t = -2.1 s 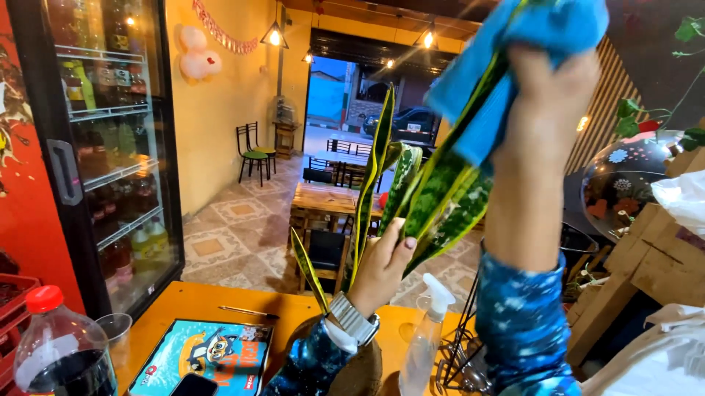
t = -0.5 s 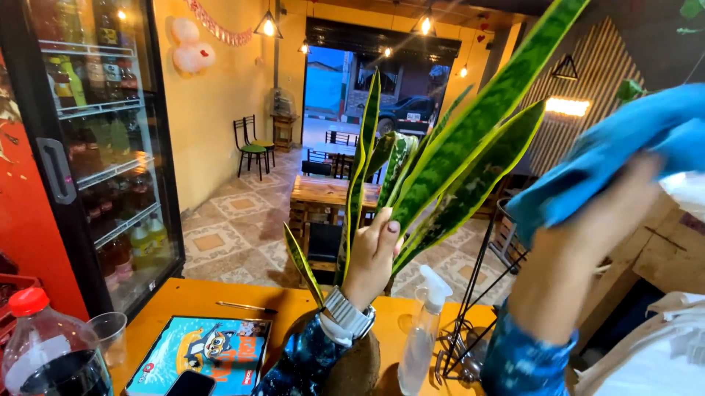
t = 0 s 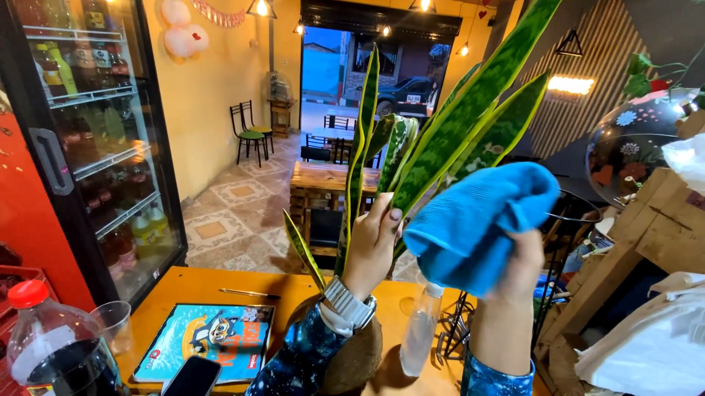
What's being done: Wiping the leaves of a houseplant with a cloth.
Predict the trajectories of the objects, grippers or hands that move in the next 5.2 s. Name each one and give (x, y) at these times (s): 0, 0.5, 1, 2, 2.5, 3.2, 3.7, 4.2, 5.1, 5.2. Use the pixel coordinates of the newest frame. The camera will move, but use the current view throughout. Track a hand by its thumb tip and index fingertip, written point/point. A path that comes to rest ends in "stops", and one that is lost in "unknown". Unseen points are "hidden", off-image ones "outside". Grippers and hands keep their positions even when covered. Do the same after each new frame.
blue cloth: (479, 223) (438, 219) (418, 206) (520, 97) (524, 146) (529, 211) (423, 217) (491, 153) (630, 214) (646, 221)
left hand: (398, 208)/(401, 195) (413, 215)/(411, 197) (422, 227)/(417, 208) (428, 224)/(419, 213) (427, 222)/(418, 210) (418, 214)/(414, 202) (424, 235)/(424, 214) (423, 236)/(419, 221) (408, 218)/(414, 193) (404, 216)/(411, 189)
right hand: (506, 211)/(493, 185) (431, 199)/(456, 181) (424, 223)/(424, 178) (566, 42)/(559, 40) unknown

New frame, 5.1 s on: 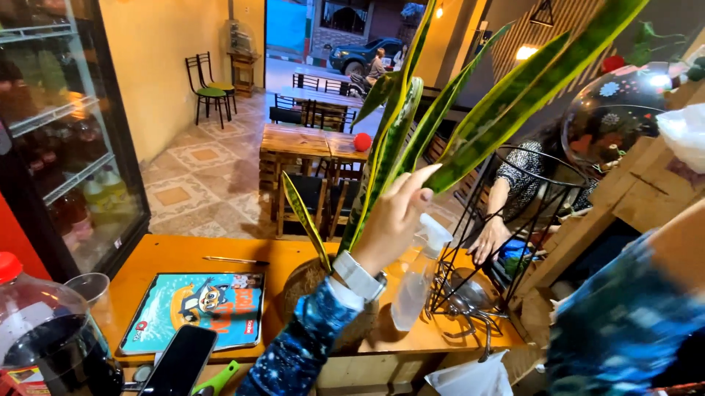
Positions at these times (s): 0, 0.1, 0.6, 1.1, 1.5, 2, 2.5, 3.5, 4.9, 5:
blue cloth: (664, 188) (678, 195) (439, 189) (582, 123) (561, 156) (531, 203) (408, 204) (354, 275) (355, 217) (360, 221)
left hand: (430, 192)/(435, 165) (425, 190)/(433, 161) (424, 210)/(426, 192) (430, 213)/(422, 191) (436, 211)/(427, 189) (426, 205)/(413, 182) (398, 221)/(395, 198) (369, 203)/(366, 191) (348, 231)/(343, 218) (343, 222)/(342, 209)
right hand: (487, 169)/(509, 152) (471, 186)/(496, 170) (443, 170)/(472, 144) (608, 82)/(636, 68) (582, 97)/(608, 82) (502, 126)/(521, 108) (410, 188)/(420, 167) (345, 275)/(343, 253) (365, 206)/(379, 185) (367, 210)/(372, 193)

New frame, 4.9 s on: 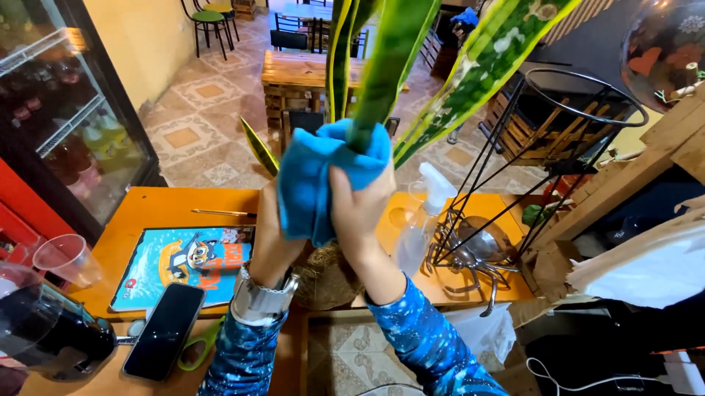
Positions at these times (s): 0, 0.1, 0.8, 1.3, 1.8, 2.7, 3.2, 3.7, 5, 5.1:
blue cloth: (325, 174) (334, 178) (374, 173) (398, 170) (336, 136) (318, 207) (326, 224) (366, 199) (319, 241) (322, 253)
left hand: (321, 189)/(318, 172) (312, 179)/(315, 162) (347, 179)/(329, 144) (340, 178)/(325, 155) (330, 202)/(327, 188) (319, 214)/(315, 204) (288, 207)/(278, 189) (355, 172)/(344, 139) (296, 191)/(320, 177) (294, 190)/(317, 176)
right hand: (338, 159)/(355, 132) (343, 163)/(348, 142) (318, 208)/(323, 202) (407, 174)/(405, 166) (334, 126)/(366, 96) (334, 190)/(344, 173) (328, 216)/(337, 202) (367, 176)/(366, 157) (327, 236)/(316, 212) (325, 240)/(316, 221)

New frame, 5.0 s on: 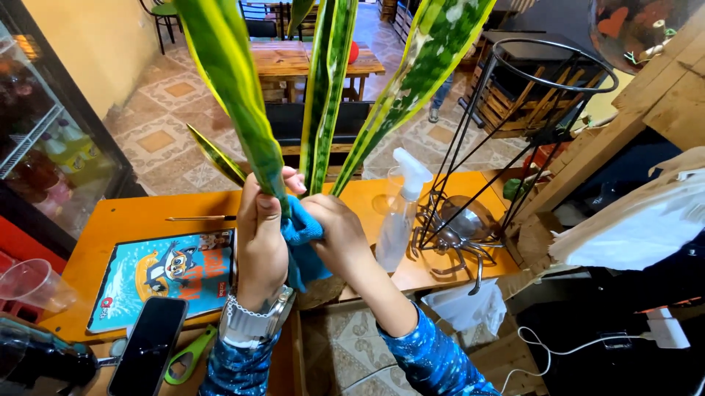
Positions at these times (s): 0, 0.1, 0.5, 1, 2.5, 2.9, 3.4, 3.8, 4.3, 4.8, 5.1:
blue cloth: (301, 240) (306, 251) (309, 251) (318, 187) (316, 225) (346, 185) (350, 162) (475, 24) outside (349, 191) (335, 231)
left hand: (266, 191)/(292, 174) (264, 191)/(289, 173) (271, 188)/(292, 171) (281, 186)/(293, 161) (298, 189)/(295, 166) (302, 192)/(301, 153) (326, 203)/(322, 191) (335, 199)/(320, 186) (336, 199)/(323, 194) (315, 205)/(318, 180) (323, 223)/(323, 200)
right hand: (309, 234)/(295, 211) (309, 238)/(297, 219) (310, 240)/(303, 225) (316, 186)/(300, 149) (305, 221)/(306, 201) (323, 185)/(316, 146) (349, 131)/(351, 112) outside outside (344, 164)/(334, 146) (322, 211)/(324, 182)

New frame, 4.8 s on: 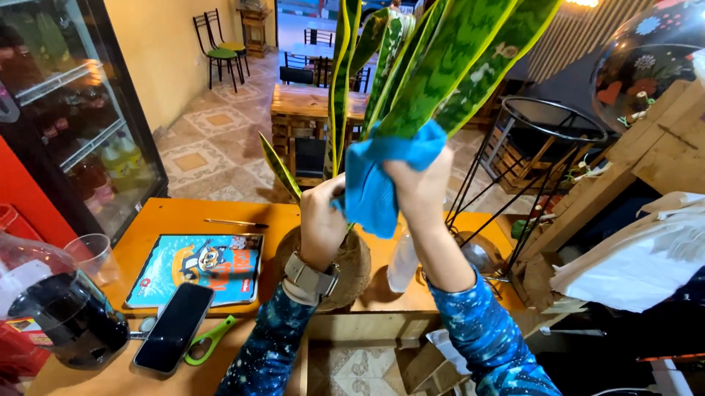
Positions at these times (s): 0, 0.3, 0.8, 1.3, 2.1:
blue cloth: (386, 174) (369, 210) (354, 223) (338, 244) (361, 245)
left hand: (356, 189)/(360, 171) (360, 206)/(360, 189) (341, 214)/(346, 185) (322, 235)/(326, 217) (329, 247)/(319, 236)
right hand: (384, 154)/(379, 141) (361, 193)/(365, 173) (342, 209)/(347, 189) (326, 230)/(336, 219) (363, 231)/(363, 223)

